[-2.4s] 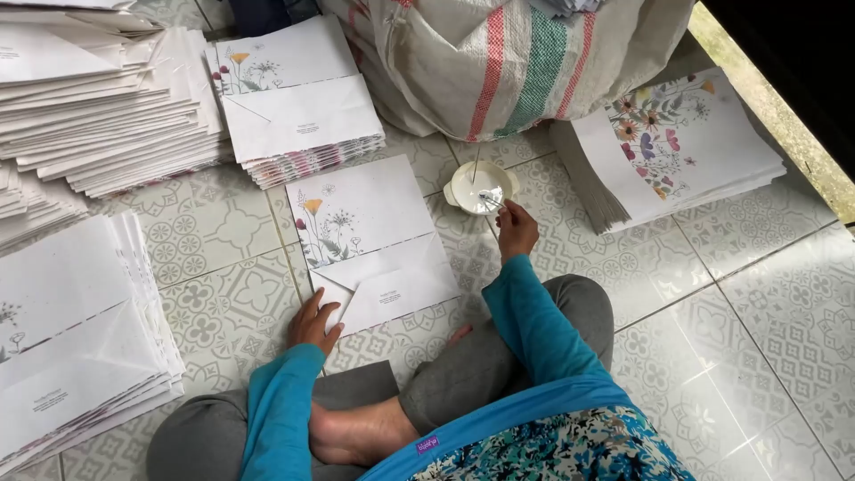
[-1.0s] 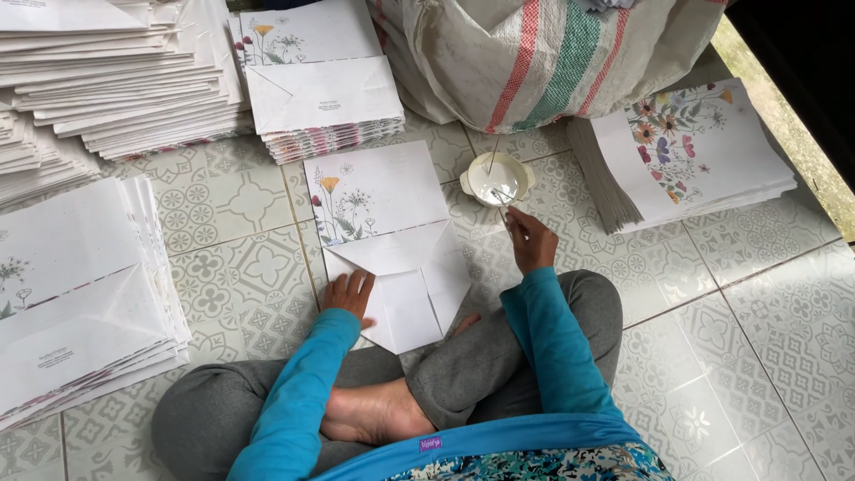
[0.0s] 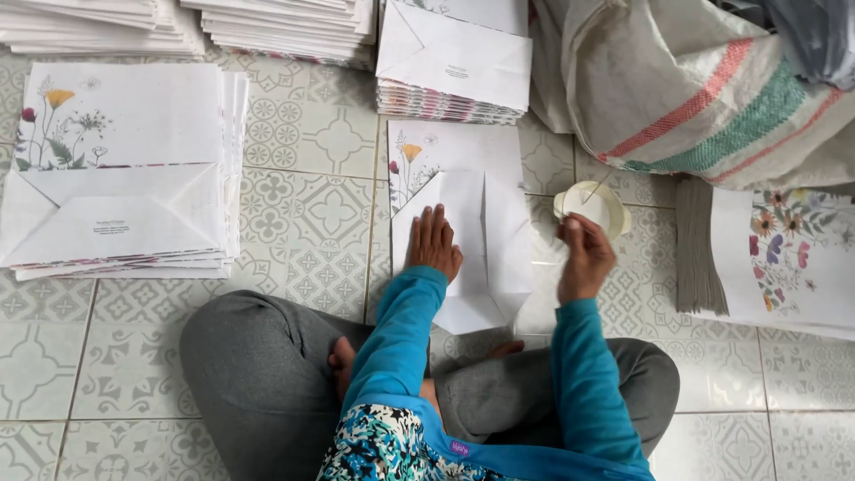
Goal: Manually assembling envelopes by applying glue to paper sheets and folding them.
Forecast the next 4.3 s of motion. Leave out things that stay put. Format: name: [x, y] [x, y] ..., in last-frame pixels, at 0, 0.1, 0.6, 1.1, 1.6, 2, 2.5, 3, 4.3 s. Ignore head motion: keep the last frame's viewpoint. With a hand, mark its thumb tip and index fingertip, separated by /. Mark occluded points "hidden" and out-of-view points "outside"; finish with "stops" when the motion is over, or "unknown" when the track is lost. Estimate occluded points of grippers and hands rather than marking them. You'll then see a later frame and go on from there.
thin glue brush: [569, 222] [506, 201] [443, 196] [418, 220] [453, 183] [438, 204] [520, 172] [539, 198] [544, 194]
left hand: [457, 246]/[446, 221] [460, 245]/[452, 218] [455, 243]/[450, 214] [456, 246]/[451, 216] [456, 243]/[452, 214] [455, 244]/[449, 216] [459, 243]/[457, 214] [462, 243]/[462, 215] [463, 250]/[463, 221]
right hand: [573, 221]/[574, 214] [523, 209]/[524, 200] [449, 197]/[447, 193] [433, 217]/[426, 211] [460, 188]/[452, 181] [445, 205]/[436, 201] [530, 173]/[524, 169] [538, 197]/[534, 193] [544, 197]/[541, 187]

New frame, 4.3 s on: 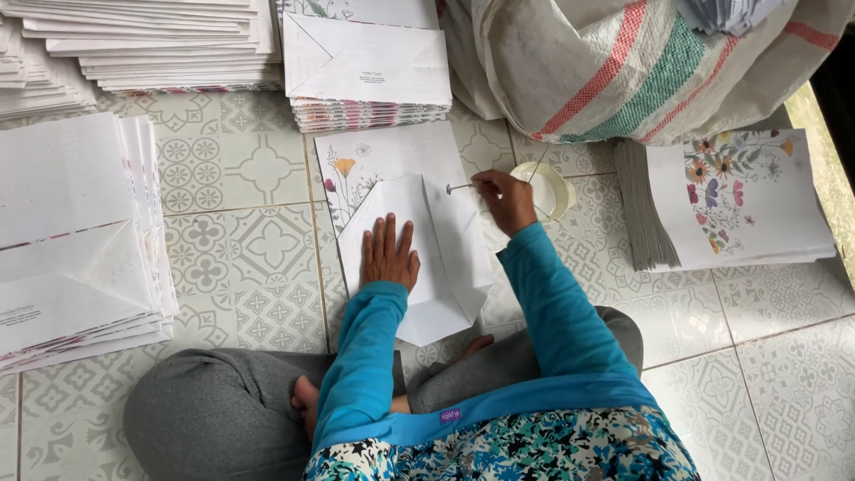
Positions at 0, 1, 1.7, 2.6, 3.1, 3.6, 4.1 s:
thin glue brush: [481, 183] [499, 299] [490, 314] [488, 309] [489, 307] [515, 266] [521, 255]
left hand: [415, 252]/[410, 224] [455, 301]/[444, 256] stops
right hand: [481, 186]/[476, 177] [501, 298]/[497, 293] [490, 315]/[483, 311] [491, 309]/[487, 301] [497, 299]/[496, 296] [521, 265]/[519, 263] [528, 250]/[527, 250]

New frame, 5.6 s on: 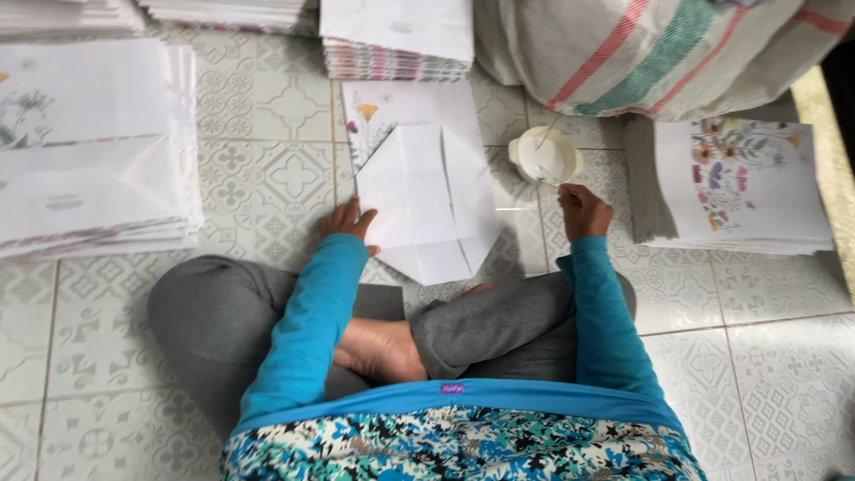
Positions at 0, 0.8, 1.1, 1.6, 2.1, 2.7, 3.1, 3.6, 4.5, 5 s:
thin glue brush: [561, 190] [400, 242] [418, 249] [395, 236] [429, 264] [437, 270] [449, 269] [433, 269] [448, 267] [450, 267]
right hand: [564, 191]/[561, 186] [398, 236]/[396, 237] [415, 245]/[413, 246] [390, 234]/[385, 234] [424, 261]/[422, 257] [433, 267]/[430, 265] [447, 265]/[446, 261] [426, 268]/[425, 264] [447, 263]/[445, 261] [449, 263]/[448, 260]

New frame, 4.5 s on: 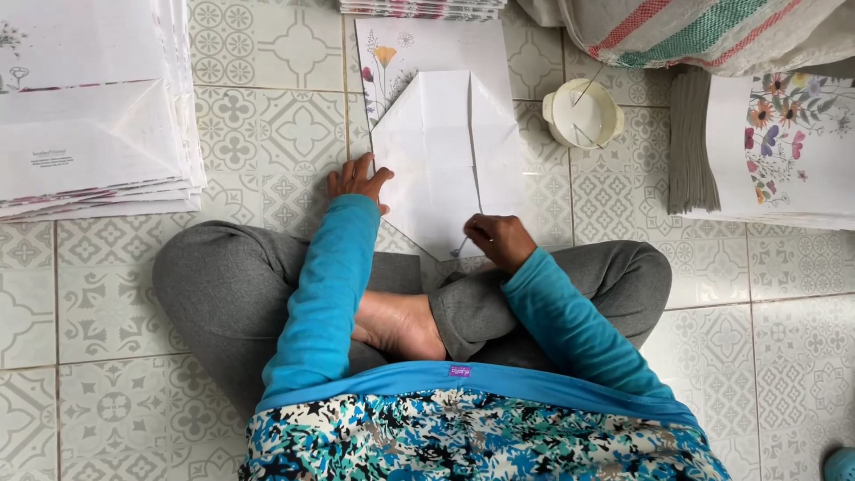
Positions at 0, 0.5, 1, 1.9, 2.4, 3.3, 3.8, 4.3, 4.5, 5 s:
white floral paper bag: [442, 135] [442, 135] [442, 135] [446, 150] [443, 142] [441, 130] [443, 118] [442, 113] [447, 118] [429, 159]
thin glue brush: [469, 234] [472, 233] [630, 118] [604, 154] stops
left hand: [385, 207]/[386, 179] [385, 205]/[386, 176] [381, 201]/[382, 175] [386, 175]/[384, 139] [408, 170]/[407, 157] [413, 169]/[422, 158] [407, 219]/[419, 179] [408, 217]/[418, 176] [410, 215]/[422, 175] [375, 191]/[358, 173]
right hand: [469, 232]/[468, 230] [473, 233]/[471, 229] [653, 126]/[651, 121] [513, 162]/[516, 98] [489, 171]/[478, 151] [450, 230]/[442, 196] [424, 198]/[426, 162] [462, 153]/[473, 122] [471, 157]/[476, 124] [491, 191]/[513, 179]

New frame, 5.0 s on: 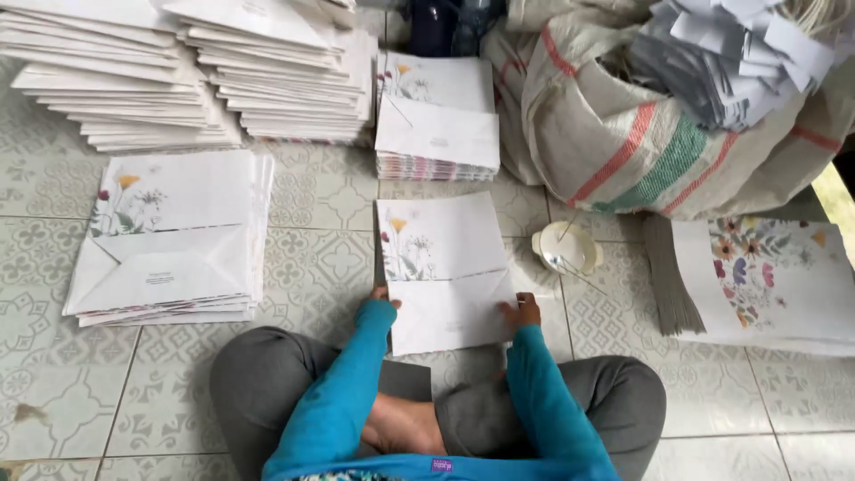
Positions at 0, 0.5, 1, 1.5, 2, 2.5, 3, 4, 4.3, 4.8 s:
white floral paper bag: [448, 274] [491, 58] [456, 92] [460, 114] stops
white floral paper bag: [168, 231] [168, 231] [168, 231] [260, 225] [252, 227] [434, 204] [455, 253] stops
thin glue brush: [581, 277] [581, 277] [581, 277] [581, 277] [581, 277] [581, 277] [581, 277] [587, 253] [582, 255] [579, 259]
left hand: [404, 297]/[392, 284] [402, 121]/[391, 82] [410, 145]/[395, 117] [185, 271]/[149, 258] [173, 294]/[158, 289] [357, 275]/[351, 257] [434, 294]/[423, 289] [420, 319]/[451, 259] [419, 309]/[453, 258] [420, 297]/[456, 254]
right hand: [500, 301]/[518, 292] [547, 136]/[574, 110] [506, 152]/[506, 130] [338, 259]/[338, 241] [298, 260]/[300, 246] [487, 276]/[496, 260] [509, 292]/[501, 269] [591, 254]/[591, 252] [572, 262]/[573, 256] [577, 269]/[578, 263]

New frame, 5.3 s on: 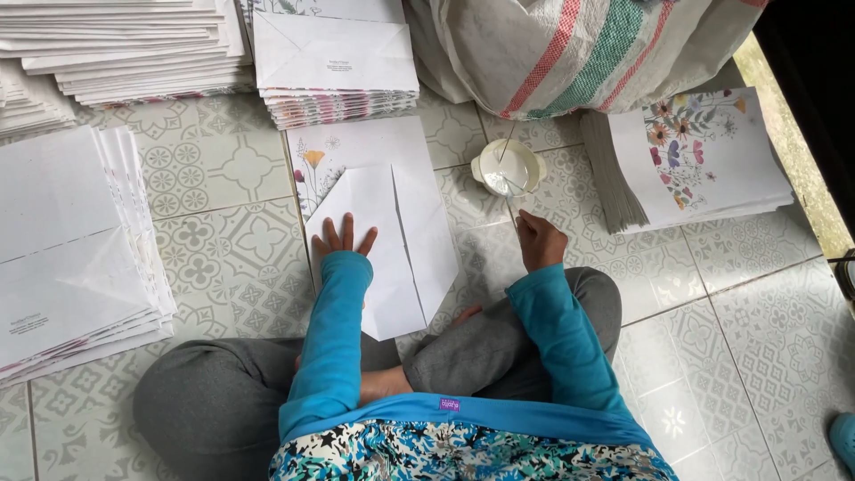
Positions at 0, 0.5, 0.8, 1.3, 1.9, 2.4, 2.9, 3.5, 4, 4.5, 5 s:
thin glue brush: [513, 216] [429, 189] [355, 204] [355, 202] [353, 198] [427, 170] [437, 181] [426, 168] [459, 190] [363, 195] [373, 179]
left hand: [348, 284]/[376, 229] [360, 279]/[377, 235] [358, 291]/[375, 239] [359, 292]/[375, 238] [366, 291]/[380, 237] [370, 284]/[380, 235] [362, 281]/[382, 234] [360, 281]/[381, 231] [360, 280]/[382, 231] [370, 288]/[381, 235] [373, 289]/[382, 236]
right hand: [523, 220]/[522, 211] [438, 191]/[440, 184] [361, 204]/[358, 201] [360, 206]/[354, 201] [361, 196]/[355, 191] [436, 172]/[430, 167] [440, 183]/[434, 179] [428, 171]/[422, 167] [465, 190]/[460, 185] [369, 196]/[362, 191] [380, 180]/[373, 177]

